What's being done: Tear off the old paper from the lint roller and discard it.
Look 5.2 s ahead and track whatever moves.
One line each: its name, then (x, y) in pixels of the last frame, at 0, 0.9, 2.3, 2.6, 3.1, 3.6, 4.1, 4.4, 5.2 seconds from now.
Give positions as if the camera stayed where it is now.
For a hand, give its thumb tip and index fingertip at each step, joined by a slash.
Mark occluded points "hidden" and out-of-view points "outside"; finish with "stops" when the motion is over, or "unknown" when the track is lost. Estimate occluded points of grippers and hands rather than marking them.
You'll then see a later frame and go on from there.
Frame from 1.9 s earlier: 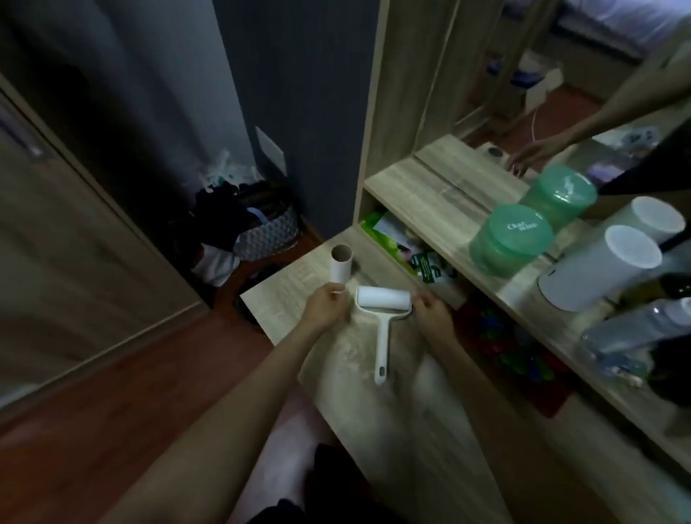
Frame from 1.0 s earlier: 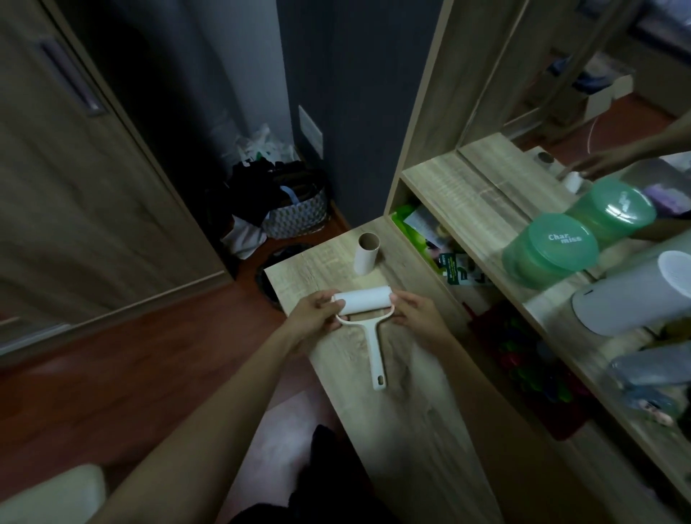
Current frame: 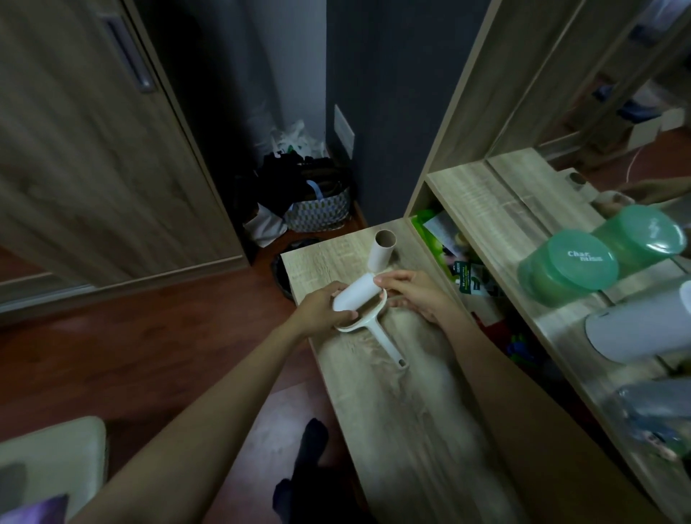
white lint roller handle: (375, 326) (379, 336) (386, 346) (386, 346) (386, 344) (386, 345) (395, 345) (397, 346) (400, 332)
white lint paper roll: (357, 294) (362, 306) (361, 323) (359, 324) (359, 322) (360, 321) (366, 326) (366, 328) (369, 315)
left hand: (356, 315)/(348, 293) (364, 294)/(359, 290) (375, 297)/(367, 320) (373, 294)/(367, 313) (374, 296)/(367, 313) (372, 293)/(367, 314) (380, 298)/(374, 321) (378, 298)/(374, 326) (373, 296)/(376, 311)
right hand: (376, 283)/(374, 281) (384, 290)/(382, 288) (382, 304)/(382, 298) (380, 304)/(382, 298) (380, 302)/(380, 296) (380, 302)/(381, 297) (388, 309)/(387, 301) (387, 310)/(387, 302) (389, 292)/(388, 289)

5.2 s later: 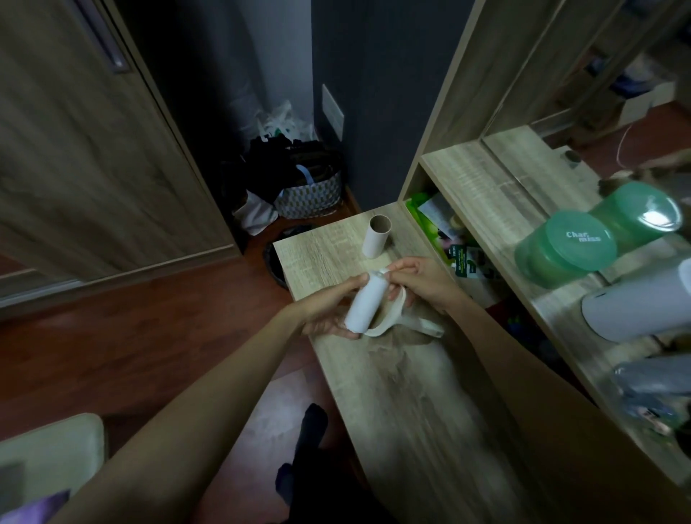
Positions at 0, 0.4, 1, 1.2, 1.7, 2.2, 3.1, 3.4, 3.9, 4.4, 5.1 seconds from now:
white lint roller handle: (398, 319) (397, 322) (399, 329) (399, 329) (399, 327) (393, 334) (395, 339) (399, 331) (402, 316) (407, 316) (419, 316)
white lint paper roll: (366, 303) (368, 301) (367, 306) (367, 307) (366, 306) (359, 312) (361, 313) (363, 304) (365, 299) (357, 295) (347, 286)
left hand: (370, 283)/(373, 298) (376, 316)/(378, 266) (374, 320)/(375, 274) (373, 320)/(373, 275) (373, 320)/(373, 275) (364, 323)/(370, 280) (371, 322)/(374, 279) (370, 315)/(369, 274) (377, 307)/(364, 271) (364, 297)/(347, 273) (354, 293)/(347, 276)
right hand: (386, 279)/(385, 276) (390, 276)/(388, 279) (389, 283)/(387, 286) (388, 283)/(387, 287) (387, 281)/(384, 284) (385, 296)/(379, 284) (386, 300)/(383, 290) (381, 291)/(385, 280) (388, 279)/(388, 274) (393, 282)/(390, 276) (409, 269)/(414, 266)

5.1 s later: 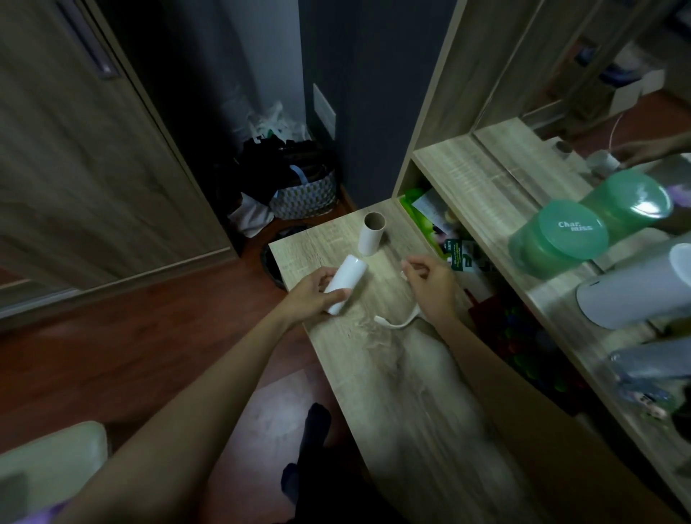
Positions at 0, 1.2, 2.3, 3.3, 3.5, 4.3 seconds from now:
white lint paper roll: (343, 284) (344, 271) (344, 273) (341, 275) (342, 276) (319, 270)
left hand: (350, 291)/(343, 274) (334, 268)/(331, 261) (334, 269)/(334, 264) (332, 271)/(331, 265) (332, 271)/(331, 267) (309, 268)/(303, 266)
right hand: (404, 265)/(409, 262) (367, 278)/(374, 268) (366, 276)/(377, 267) (362, 281)/(373, 271) (363, 281)/(375, 271) (368, 288)/(374, 276)

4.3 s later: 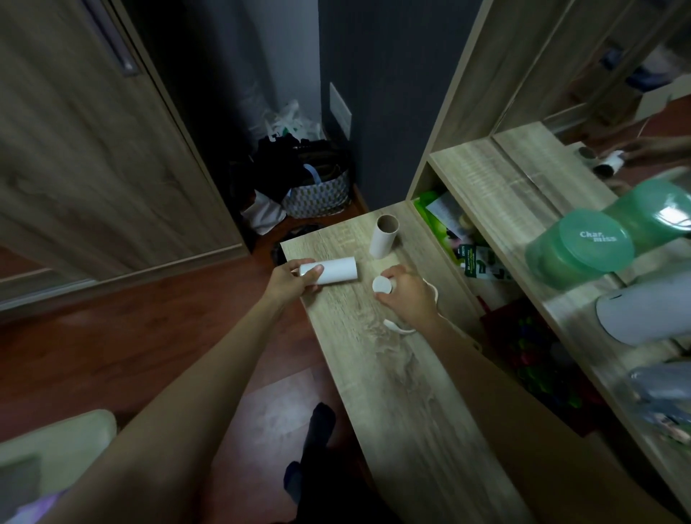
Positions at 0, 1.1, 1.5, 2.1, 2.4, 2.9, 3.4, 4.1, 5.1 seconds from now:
white lint paper roll: (329, 271) (368, 267) (367, 266) (371, 267) stops
left hand: (319, 269)/(314, 267) (346, 266)/(346, 254) (347, 263)/(349, 253) (348, 266)/(352, 254) (346, 265)/(343, 257) (351, 265)/(345, 258) (350, 265)/(341, 258) (349, 271)/(338, 264) (347, 270)/(343, 258)
right hand: (379, 291)/(385, 279) (386, 260)/(383, 264) (386, 258)/(382, 262) (387, 259)/(382, 264) (387, 258)/(382, 264) (390, 260)/(384, 267) (389, 258)/(383, 265) (387, 259)/(382, 266) (389, 261)/(386, 262)

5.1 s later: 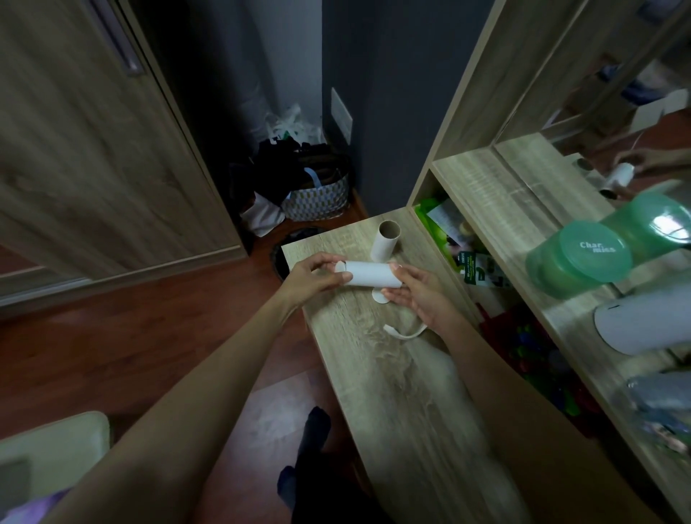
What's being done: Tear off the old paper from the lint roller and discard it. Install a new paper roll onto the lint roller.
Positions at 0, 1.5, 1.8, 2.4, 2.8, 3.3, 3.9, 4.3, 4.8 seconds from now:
white lint paper roll: (374, 274) (344, 256) (271, 230) (286, 252) (300, 277) (304, 278) (304, 278) hidden hidden
round white end cap: (340, 270) (334, 286) stops
left hand: (349, 275)/(345, 263) (317, 255)/(318, 229) (246, 226)/(240, 211) (265, 237)/(261, 231) (287, 255)/(281, 255) (276, 247)/(279, 244) (245, 221)/(252, 213) (310, 207)/(321, 195) (386, 245)/(403, 223)
right hand: (390, 267)/(387, 268) (357, 246)/(357, 237) (308, 221)/(315, 209) (314, 223)/(323, 219) (314, 223)/(325, 219) (315, 224)/(325, 219) (317, 218)/(320, 215) (388, 242)/(386, 230) (374, 298)/(387, 275)

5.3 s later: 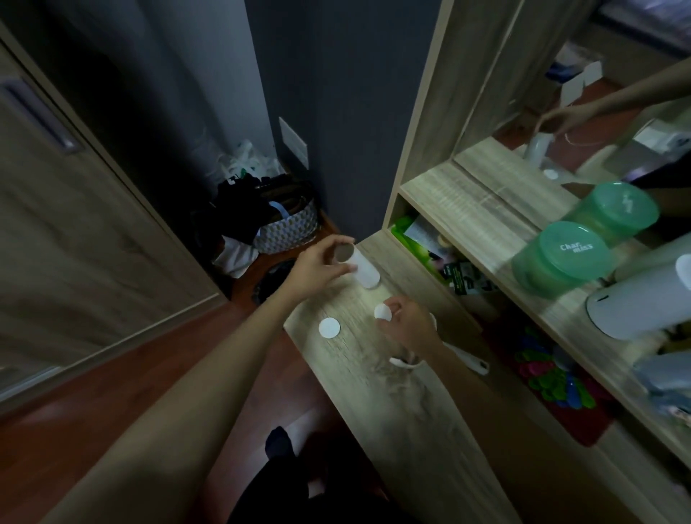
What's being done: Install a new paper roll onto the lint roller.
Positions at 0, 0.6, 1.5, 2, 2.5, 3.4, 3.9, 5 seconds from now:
white lint roller handle: (448, 349) (448, 349) (448, 349) (448, 349) (448, 349) (448, 349) (448, 349) (431, 340)
white lint paper roll: (360, 267) (336, 270) (346, 276) (367, 283) (367, 285) (363, 286) (363, 297) (350, 297)
round white end cap: (382, 312) (370, 274) (376, 280) hidden hidden hidden hidden hidden
round white end cap: (329, 327) (329, 327) (329, 327) (329, 327) (321, 286) (333, 287) hidden hidden
left hand: (357, 267)/(354, 244) (314, 269)/(315, 261) (325, 276)/(323, 266) (335, 344)/(330, 309) (324, 292)/(316, 277) (333, 295)/(331, 277) (350, 311)/(345, 296) (357, 309)/(347, 310)
right hand: (380, 319)/(387, 308) (370, 285)/(372, 264) (369, 282)/(372, 268) (389, 289)/(393, 278) (388, 291)/(392, 278) (384, 293)/(388, 278) (386, 295)/(388, 281) (424, 325)/(430, 342)

